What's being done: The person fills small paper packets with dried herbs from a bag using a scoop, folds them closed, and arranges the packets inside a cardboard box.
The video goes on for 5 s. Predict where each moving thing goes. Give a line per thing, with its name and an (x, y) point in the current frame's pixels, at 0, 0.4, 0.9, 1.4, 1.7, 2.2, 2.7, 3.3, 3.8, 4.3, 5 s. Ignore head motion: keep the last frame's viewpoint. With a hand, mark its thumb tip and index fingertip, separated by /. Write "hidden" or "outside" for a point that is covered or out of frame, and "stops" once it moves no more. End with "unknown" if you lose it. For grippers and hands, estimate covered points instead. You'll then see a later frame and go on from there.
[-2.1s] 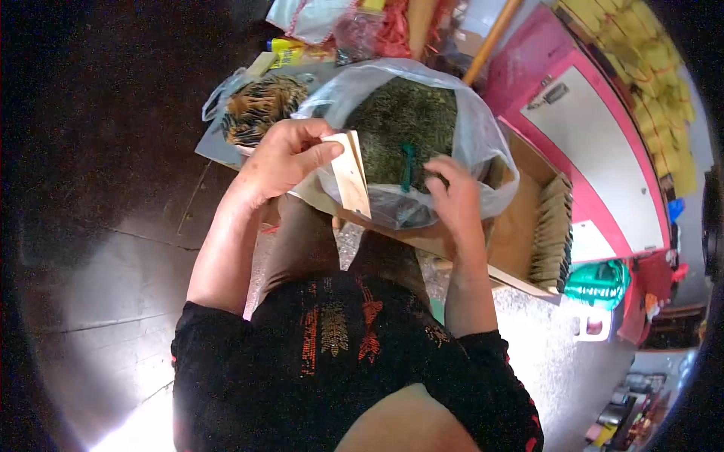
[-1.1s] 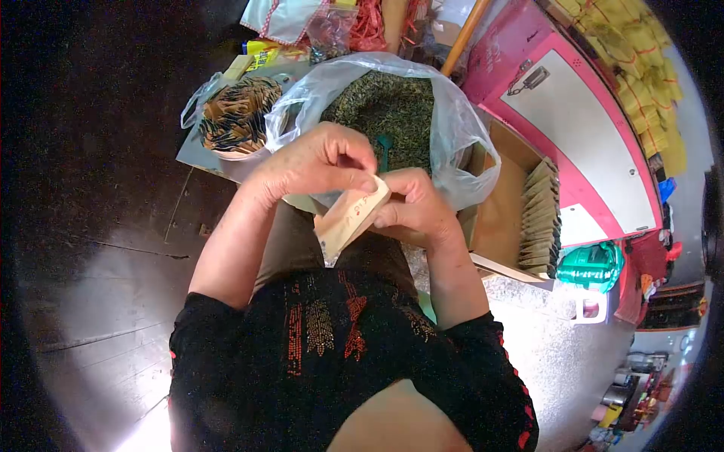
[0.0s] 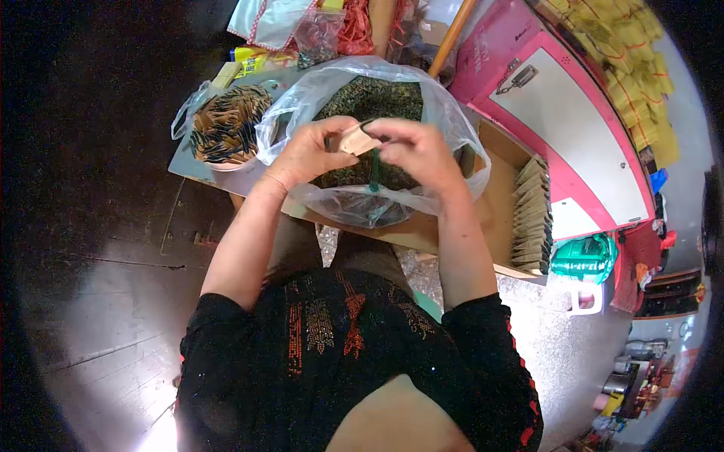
small kraft paper packet: (358, 141) (348, 125) (337, 122) (342, 125) stops
green plastic scoop: (376, 172) (373, 166) (403, 123) (400, 124) (423, 111) (383, 114) (390, 126) (421, 108) (395, 108) (386, 126) (383, 108)
left hand: (354, 162)/(360, 128) (347, 150)/(344, 113) (335, 148)/(330, 118) (337, 148)/(330, 120) (340, 148)/(331, 118) stops
right hand: (383, 155)/(372, 133) (385, 175)/(371, 158) (403, 114)/(402, 121) (397, 116)/(388, 121) (426, 104)/(417, 105) (369, 114)/(364, 115) (380, 126)/(375, 133) (421, 102)/(412, 103) (396, 99)/(391, 102) (383, 121)/(378, 126) (373, 106)/(366, 110)

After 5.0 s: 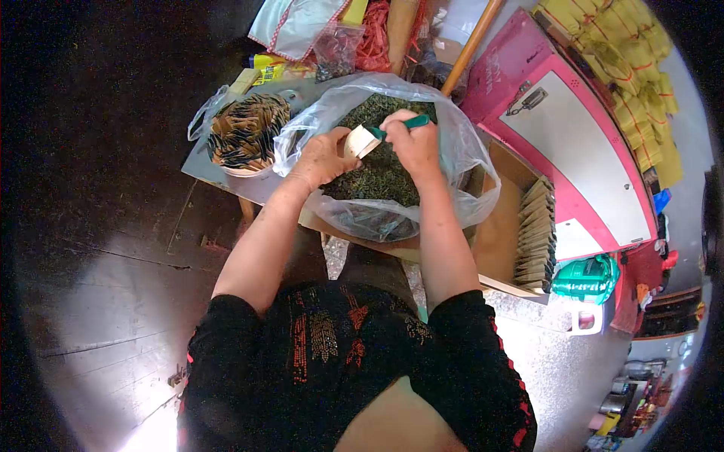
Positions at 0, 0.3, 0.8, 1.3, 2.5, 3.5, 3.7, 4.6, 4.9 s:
small kraft paper packet: (361, 142) (358, 138) (375, 133) (376, 141) (535, 159) (526, 176) stops
green plastic scoop: (400, 127) (415, 137) (383, 167) stops
left hand: (357, 166)/(350, 137) (355, 164)/(348, 137) (370, 155)/(366, 120) (387, 169)/(388, 130) (381, 177)/(383, 149) (383, 176)/(382, 155) (375, 177)/(378, 155) (232, 178)/(232, 170) (235, 179)/(234, 167)
right hand: (391, 123)/(384, 127) (422, 133)/(417, 135) (395, 141)/(391, 124) (387, 131)/(384, 124) (550, 154)/(554, 154) (539, 172)/(540, 169) (540, 175)/(541, 167) (524, 204)/(524, 199) (525, 212)/(524, 207)

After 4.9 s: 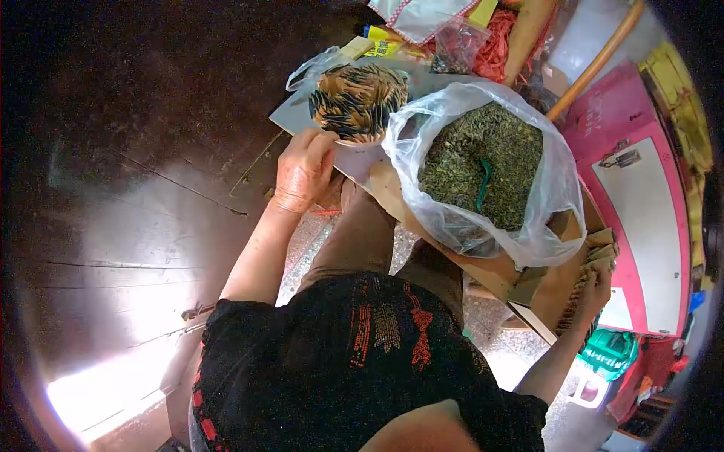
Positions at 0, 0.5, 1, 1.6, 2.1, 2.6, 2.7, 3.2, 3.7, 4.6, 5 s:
small kraft paper packet: hidden hidden (464, 227) (463, 243) (479, 233) (496, 192) (494, 191) (470, 170) (465, 153) (466, 149) (473, 155)
green plastic scoop: (483, 184) (483, 184) (483, 184) (483, 184) (483, 184) (483, 184) (483, 184) (483, 184) (485, 179) (516, 169) (544, 173)
left hand: (329, 148)/(333, 135) (329, 140)/(329, 134) (467, 203)/(465, 193) (490, 223)/(490, 218) (496, 216)/(509, 194) (471, 214)/(497, 182) (478, 212)/(496, 179) (456, 191)/(472, 156) (455, 181)/(465, 143) stops
right hand: (593, 274)/(594, 268) (591, 277)/(591, 271) (539, 224)/(541, 198) (497, 239)/(490, 229) (493, 251)/(485, 234) (500, 231)/(495, 206) (497, 229)/(493, 204) (529, 200)/(525, 180) (488, 199)/(480, 176) (525, 166)/(516, 163) (554, 172)/(543, 166)

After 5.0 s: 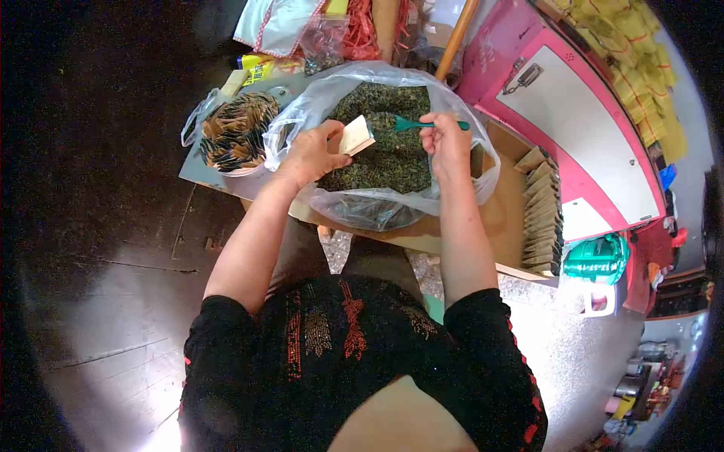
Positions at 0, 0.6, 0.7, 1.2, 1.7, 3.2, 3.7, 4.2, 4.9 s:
green plastic scoop: (428, 124) (389, 136) (395, 130) (399, 135) (432, 124) (426, 126) (394, 126) (400, 136) (411, 127)
right hand: (437, 118)/(425, 118) (377, 136)/(372, 135) (395, 126)/(388, 127) (393, 131)/(386, 136) (442, 114)/(431, 116) (434, 121)/(424, 119) (386, 122)/(378, 128) (401, 128)/(396, 134) (420, 119)/(410, 122)

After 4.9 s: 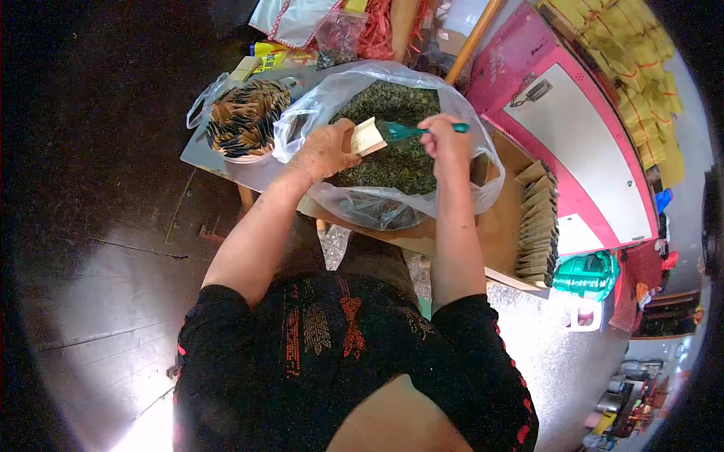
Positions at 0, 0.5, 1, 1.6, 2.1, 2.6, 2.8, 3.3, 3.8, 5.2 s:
small kraft paper packet: (366, 138) (365, 134) (385, 130) (378, 130) (394, 137) (533, 176) (525, 175) (526, 177) (528, 176) (533, 182)
green plastic scoop: (422, 130) (425, 138) (386, 163) stops
left hand: (357, 160)/(351, 131) (356, 159)/(350, 129) (380, 160)/(380, 122) (390, 158)/(398, 140) (397, 169)/(407, 138) (386, 186)/(392, 157) (386, 181)/(389, 156) (388, 185)/(389, 159) (379, 185)/(381, 161) (292, 163)/(292, 160)
right hand: (433, 123)/(423, 125) (429, 133)/(424, 133) (402, 138)/(399, 126) (404, 124)/(397, 111) (428, 132)/(432, 127) (548, 167)/(550, 168) (538, 171)/(540, 173) (539, 173)/(542, 177) (542, 177)/(543, 175) (545, 182)/(553, 170)

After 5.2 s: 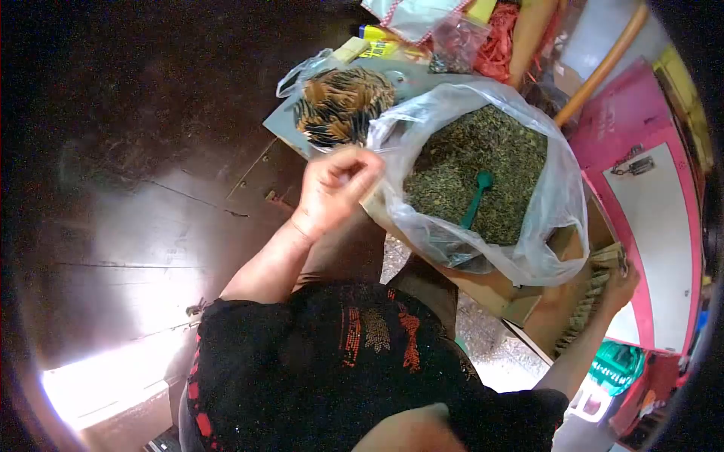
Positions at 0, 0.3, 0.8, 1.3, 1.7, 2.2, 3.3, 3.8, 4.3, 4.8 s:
small kraft paper packet: hidden hidden hidden hidden (346, 171) (439, 287) (482, 206) (456, 169) (447, 153) (449, 154)
green plastic scoop: (477, 198) (477, 198) (477, 198) (477, 198) (477, 198) hidden hidden (474, 190) (515, 172) (500, 170)
left hand: (377, 174)/(379, 171) (302, 158)/(299, 154) (310, 163)/(312, 153) (320, 161)/(323, 150) (328, 170)/(324, 166) (453, 255)/(448, 254) (459, 229)/(478, 193) (442, 202)/(455, 163) (438, 182)/(444, 147) (436, 181)/(440, 145)
right hand: (619, 268)/(631, 258) (608, 286)/(618, 276) (602, 294)/(608, 284) (597, 295)/(601, 290) (562, 289)/(570, 275) (471, 272)/(476, 243) (508, 227)/(509, 212) (488, 209)/(481, 188) (519, 174)/(520, 168) (501, 167)/(502, 161)

